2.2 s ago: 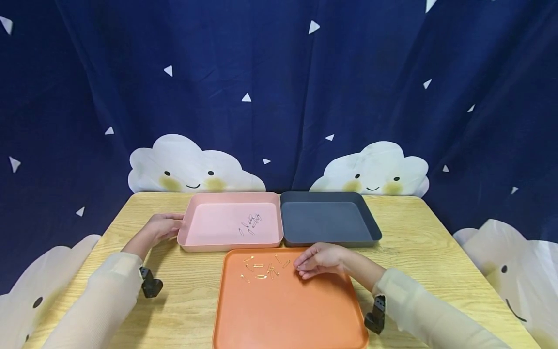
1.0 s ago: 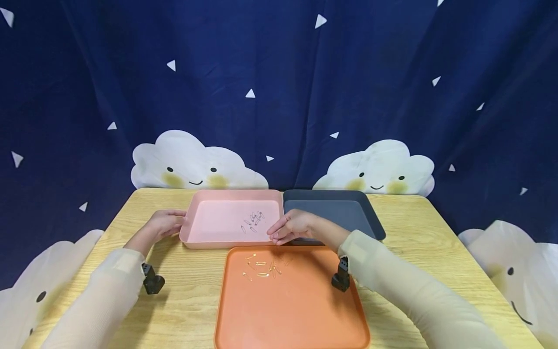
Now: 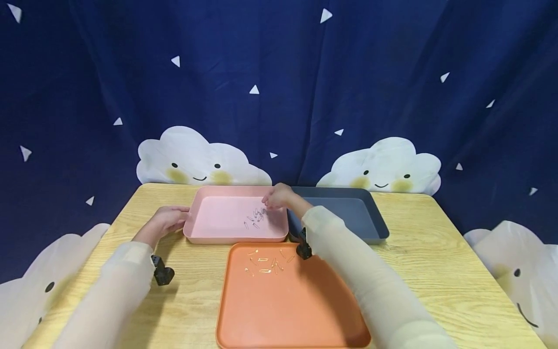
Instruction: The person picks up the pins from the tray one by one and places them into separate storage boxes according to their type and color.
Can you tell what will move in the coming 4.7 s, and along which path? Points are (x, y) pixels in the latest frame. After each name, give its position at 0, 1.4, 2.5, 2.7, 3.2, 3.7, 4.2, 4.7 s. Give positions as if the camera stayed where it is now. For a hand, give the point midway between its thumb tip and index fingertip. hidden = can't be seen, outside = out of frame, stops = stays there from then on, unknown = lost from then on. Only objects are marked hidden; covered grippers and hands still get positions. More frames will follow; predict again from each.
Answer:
gold safety pin: (248, 270) (248, 270) hidden hidden hidden (263, 269) (264, 265) (286, 244)
left hand: (194, 214) (226, 234) (256, 275) (256, 274) (257, 272) (263, 270) (271, 260) (291, 240)
right hand: (268, 204) (376, 207) (382, 213) stops

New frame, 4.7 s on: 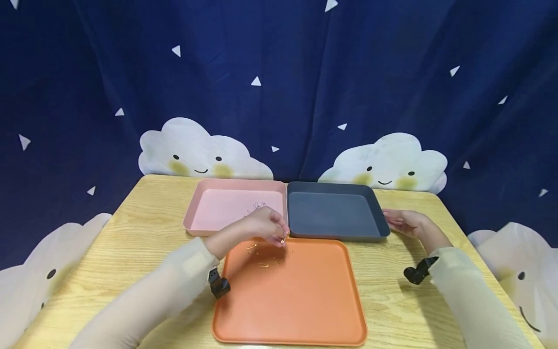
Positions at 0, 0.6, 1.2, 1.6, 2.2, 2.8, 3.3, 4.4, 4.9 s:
gold safety pin: (284, 239) (303, 214) hidden hidden hidden (306, 218) stops
gold safety pin: (265, 266) (265, 266) hidden hidden hidden hidden (265, 267) (273, 266) (277, 255)
left hand: (289, 236) (308, 210) (315, 201) (310, 201) (313, 203) (279, 253) (267, 268) (272, 264) (281, 253)

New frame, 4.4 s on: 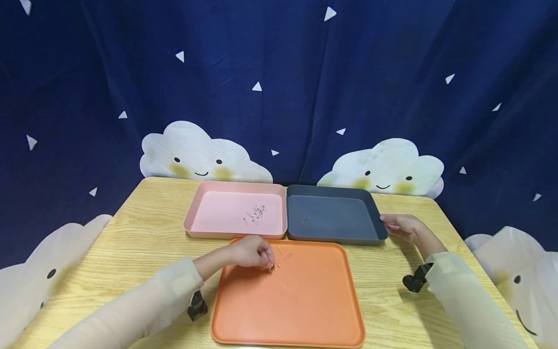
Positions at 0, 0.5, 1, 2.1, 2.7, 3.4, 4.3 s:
gold safety pin: (272, 267) (277, 257) (287, 233) hidden hidden (311, 209) (311, 209)
left hand: (271, 265) (280, 254) (290, 230) (310, 200) (315, 204) (278, 257) (266, 269)

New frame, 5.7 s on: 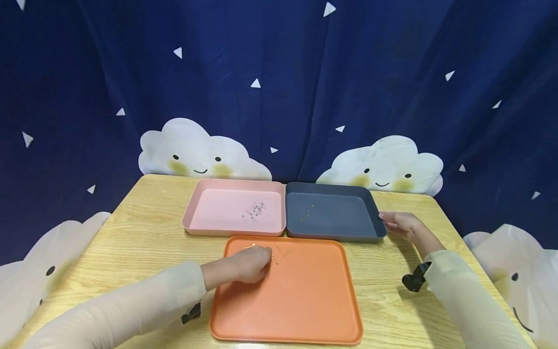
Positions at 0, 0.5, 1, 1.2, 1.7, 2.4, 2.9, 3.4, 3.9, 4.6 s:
gold safety pin: hidden (267, 261) (269, 256) (271, 253) (282, 236) (306, 208) stops
left hand: (266, 267) (268, 261) (272, 250) (274, 248) (287, 229) (311, 208) (310, 203) (306, 200) (303, 219) (272, 267)

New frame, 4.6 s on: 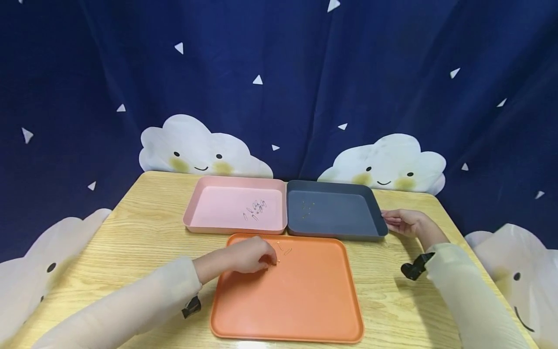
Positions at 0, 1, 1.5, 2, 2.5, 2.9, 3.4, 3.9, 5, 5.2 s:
gold safety pin: hidden hidden (276, 260) (282, 261) (288, 248) (300, 228) (308, 208) hidden (314, 213) (314, 213)
left hand: (273, 265) (269, 267) (276, 263) (285, 254) (293, 240) (304, 222) (312, 206) (316, 206) (308, 239) (295, 255)

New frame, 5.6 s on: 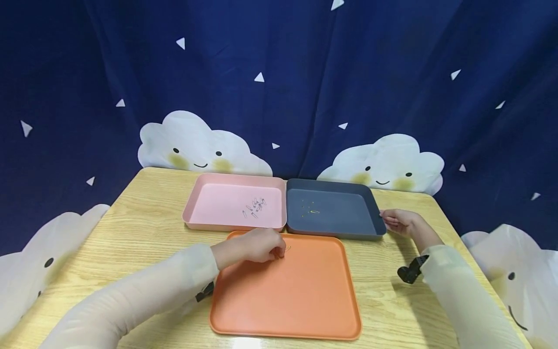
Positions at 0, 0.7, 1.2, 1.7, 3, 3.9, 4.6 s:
gold safety pin: hidden (282, 255) (280, 260) (289, 249) (301, 199) hidden (301, 207)
left hand: (280, 257) (282, 257) (283, 257) (292, 244) (306, 196) (313, 203) (285, 250)

